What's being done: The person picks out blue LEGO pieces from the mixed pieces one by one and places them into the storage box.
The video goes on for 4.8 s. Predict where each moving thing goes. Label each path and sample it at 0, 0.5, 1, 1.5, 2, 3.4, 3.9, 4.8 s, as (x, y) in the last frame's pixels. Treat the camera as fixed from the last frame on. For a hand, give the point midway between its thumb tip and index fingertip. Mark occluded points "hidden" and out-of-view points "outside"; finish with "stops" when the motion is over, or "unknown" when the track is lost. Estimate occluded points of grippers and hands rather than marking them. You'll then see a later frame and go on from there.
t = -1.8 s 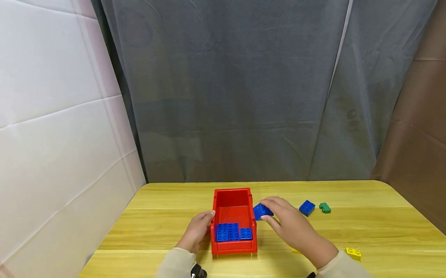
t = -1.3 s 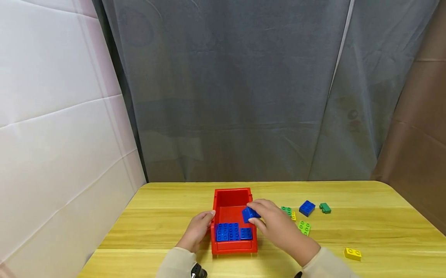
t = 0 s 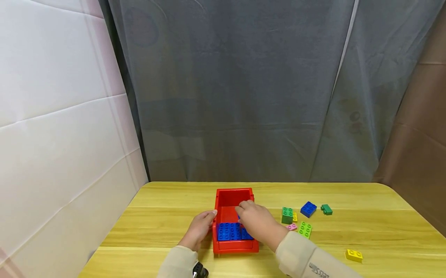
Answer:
right hand: (228, 217) (228, 220) (230, 222) (230, 224) (229, 226) (230, 229) (230, 229) (224, 219)

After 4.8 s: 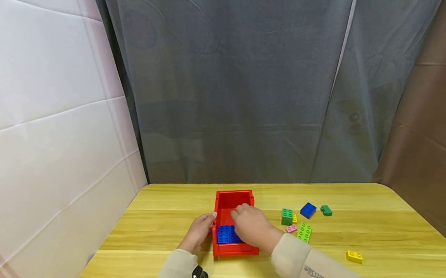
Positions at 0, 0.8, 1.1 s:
right hand: (223, 221) (235, 205) (246, 201)

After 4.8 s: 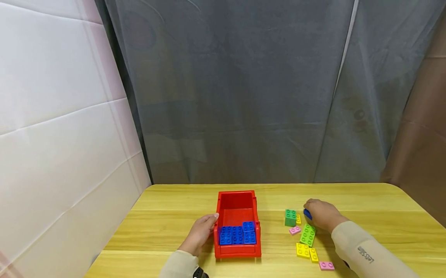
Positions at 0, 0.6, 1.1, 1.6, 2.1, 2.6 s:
blue square LEGO brick: (309, 214) (310, 213) (307, 207) (301, 202) (292, 199) (280, 198)
right hand: (297, 213) (299, 213) (297, 208) (290, 204) (280, 199) (270, 198)

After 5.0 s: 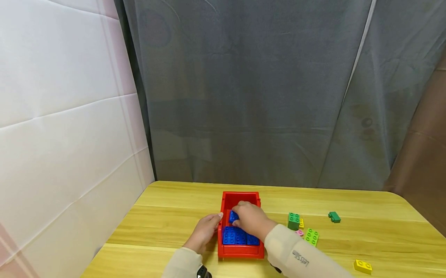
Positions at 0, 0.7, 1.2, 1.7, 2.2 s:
blue square LEGO brick: (235, 217) (231, 218) (230, 220) stops

